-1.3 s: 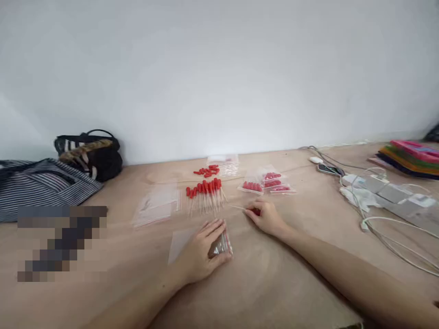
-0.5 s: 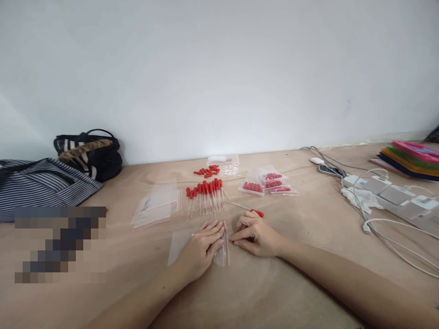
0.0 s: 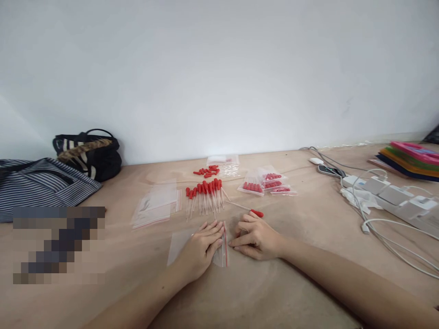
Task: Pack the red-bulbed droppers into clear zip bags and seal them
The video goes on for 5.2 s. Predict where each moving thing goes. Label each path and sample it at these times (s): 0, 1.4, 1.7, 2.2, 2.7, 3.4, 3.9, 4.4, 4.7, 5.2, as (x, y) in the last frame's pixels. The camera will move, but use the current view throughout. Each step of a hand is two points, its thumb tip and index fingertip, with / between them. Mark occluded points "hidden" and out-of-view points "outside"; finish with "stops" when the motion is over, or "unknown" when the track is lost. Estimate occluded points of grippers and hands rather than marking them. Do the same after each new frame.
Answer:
clear zip bag: (199, 247) (204, 249) (204, 248) (209, 242) (216, 234) (215, 236) stops
red-bulbed dropper: (247, 209) (247, 209) (247, 209) (247, 209) (247, 209) (246, 211) (256, 219) (221, 241) (214, 241) (216, 237)
left hand: (220, 240)/(229, 230) (225, 258)/(225, 220) (226, 257)/(226, 220) (233, 252)/(231, 218) (224, 246)/(224, 220) (220, 246)/(221, 223) (220, 245)/(221, 223) (223, 248)/(225, 224) (223, 248)/(226, 225) (224, 251)/(227, 230)
right hand: (236, 250)/(228, 248) (225, 246)/(223, 230) (228, 246)/(229, 220) (231, 241)/(233, 209) (234, 225)/(234, 203) (258, 215)/(262, 217) (269, 216)/(271, 217) (234, 237)/(232, 235) (231, 237)/(233, 232) (219, 191)/(222, 188)

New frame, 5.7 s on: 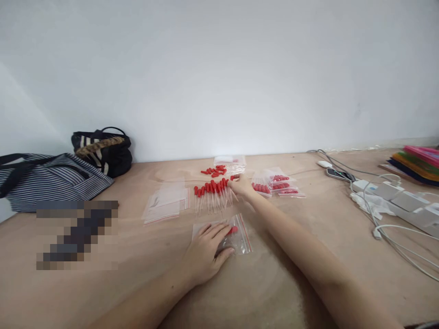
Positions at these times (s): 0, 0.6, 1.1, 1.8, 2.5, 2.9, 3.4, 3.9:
red-bulbed dropper: (233, 190) (260, 212) (238, 233) (230, 238) (230, 238) (230, 238) (230, 238) hidden
red-bulbed dropper: hidden hidden hidden hidden (240, 190) (272, 210) (253, 229) (240, 240)
left hand: (232, 249)/(236, 229) (231, 246)/(234, 226) (230, 246)/(234, 224) (227, 246)/(234, 229) (221, 253)/(226, 230) (225, 249)/(229, 228) stops
right hand: (229, 184)/(231, 179) (262, 206)/(268, 198) (250, 232)/(246, 230) (240, 194)/(240, 195) (239, 186)/(242, 174) (274, 205)/(279, 195) (259, 228)/(261, 223) (252, 239)/(246, 235)

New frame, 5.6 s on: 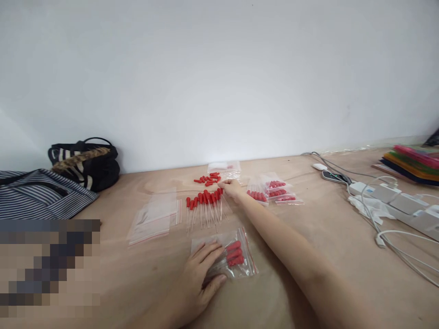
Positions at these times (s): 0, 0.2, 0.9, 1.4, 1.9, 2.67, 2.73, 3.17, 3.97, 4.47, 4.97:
clear zip bag: (224, 256) (224, 256) (222, 253) (223, 254) (223, 252) (223, 251) (223, 252) (221, 253) (224, 256) (237, 250) (238, 250)
red-bulbed dropper: hidden (231, 197) (266, 226) (268, 227) (252, 232) (224, 247) stops
red-bulbed dropper: hidden hidden hidden hidden hidden hidden hidden hidden (253, 205) (281, 230) (287, 231)
left hand: (219, 275)/(227, 250) (220, 275)/(227, 249) (219, 271)/(222, 244) (219, 269)/(222, 244) (219, 270)/(221, 243) (221, 271)/(226, 243) (221, 270)/(225, 242) (220, 270)/(225, 244) (220, 274)/(227, 248) (237, 267)/(240, 242) (238, 267)/(240, 243)

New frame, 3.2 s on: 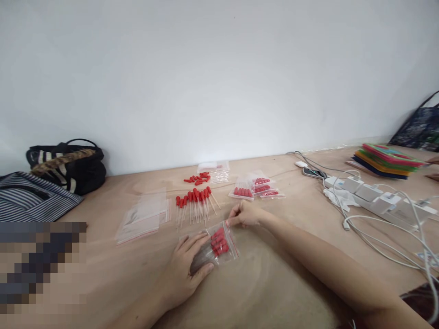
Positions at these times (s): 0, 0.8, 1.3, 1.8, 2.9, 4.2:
clear zip bag: (209, 247) (211, 250) (224, 243) (225, 243) (224, 244) (250, 240)
red-bulbed dropper: hidden (239, 202) (264, 222) (268, 222) (235, 254) hidden
left hand: (208, 262)/(212, 239) (208, 266)/(214, 242) (224, 259)/(227, 236) (224, 258)/(227, 237) (225, 260)/(228, 238) (246, 252)/(256, 235)
right hand: (225, 225)/(230, 226) (237, 199)/(237, 181) (265, 214)/(272, 206) (271, 214)/(278, 207) (249, 256)/(244, 251) (267, 261)/(273, 259)

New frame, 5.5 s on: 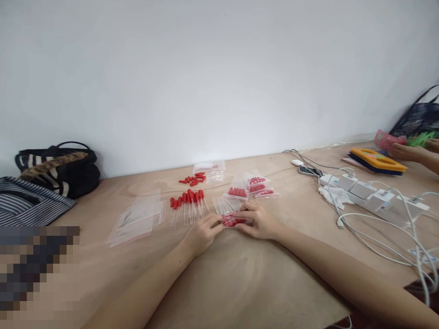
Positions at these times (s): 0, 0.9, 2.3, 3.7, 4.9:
left hand: (222, 226)/(225, 229) (222, 225)/(227, 227) (218, 223)/(221, 225) (221, 222)/(227, 220) (222, 220)/(229, 219)
right hand: (237, 228)/(233, 219) (227, 221)/(225, 223) (247, 216)/(249, 222) (237, 220)/(235, 220) (245, 216)/(244, 219)

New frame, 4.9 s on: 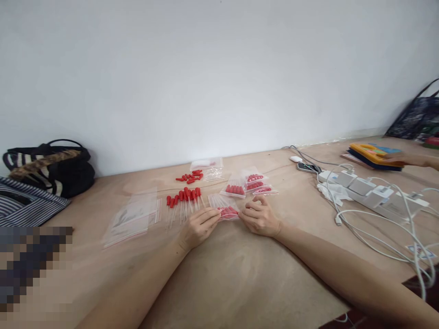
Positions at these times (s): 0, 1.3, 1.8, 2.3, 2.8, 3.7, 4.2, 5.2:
right hand: (242, 215)/(241, 218) (240, 213)/(237, 215) (234, 216)/(231, 216) (234, 214)/(231, 214) (233, 214)/(230, 214) (234, 214)/(230, 215) (231, 215)/(228, 216) (246, 211)/(241, 213)

